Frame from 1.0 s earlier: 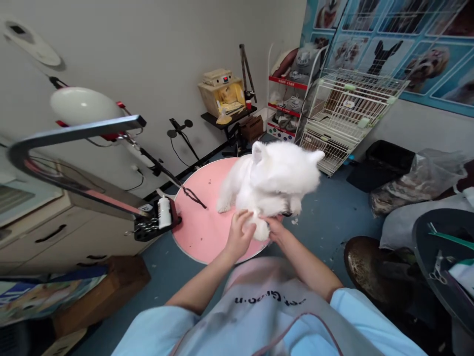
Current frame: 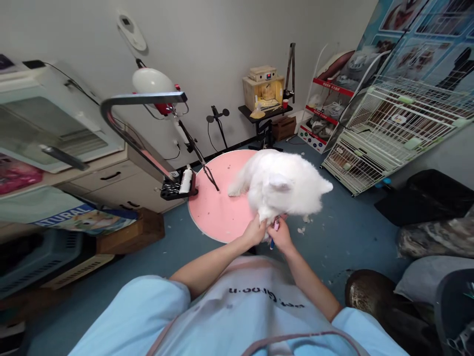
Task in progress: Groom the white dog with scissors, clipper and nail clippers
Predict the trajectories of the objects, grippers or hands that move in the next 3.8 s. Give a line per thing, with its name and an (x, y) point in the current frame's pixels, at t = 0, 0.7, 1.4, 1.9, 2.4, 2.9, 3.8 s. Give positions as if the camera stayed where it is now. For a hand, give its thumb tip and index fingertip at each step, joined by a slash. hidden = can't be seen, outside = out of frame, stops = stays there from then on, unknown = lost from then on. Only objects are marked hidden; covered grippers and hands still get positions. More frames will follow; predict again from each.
white fluffy dog: (278, 184) (276, 178) (280, 177) (282, 178) (285, 177) stops
pink and blue nail clippers: (275, 229) (271, 220) (282, 229) (276, 226) (276, 228) (269, 223) hidden
right hand: (267, 224)/(270, 222) (262, 220)/(266, 214) (270, 223)/(275, 223) (267, 224)/(269, 219) (267, 222)/(273, 219) (271, 226)/(268, 221) (270, 214)/(269, 214)

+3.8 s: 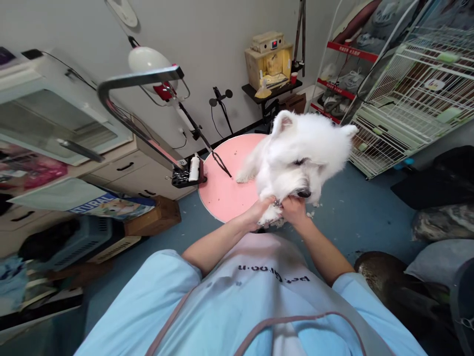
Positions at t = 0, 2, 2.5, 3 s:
white fluffy dog: (296, 160) hidden hidden (245, 157)
pink and blue nail clippers: hidden (309, 255) (385, 272) (470, 292)
right hand: (279, 199)/(278, 199) (308, 243)/(309, 248) unknown

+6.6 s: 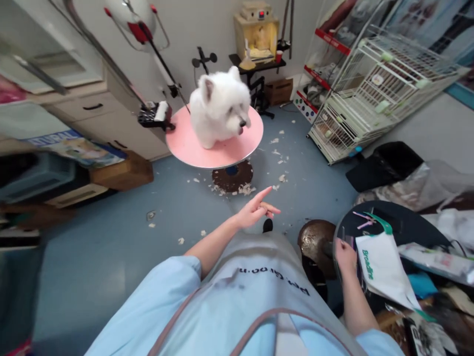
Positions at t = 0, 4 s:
white fluffy dog: (219, 107) (204, 126)
left hand: (270, 211)/(272, 187) (178, 115)/(191, 112)
right hand: (335, 238)/(328, 241) (223, 118)/(216, 115)

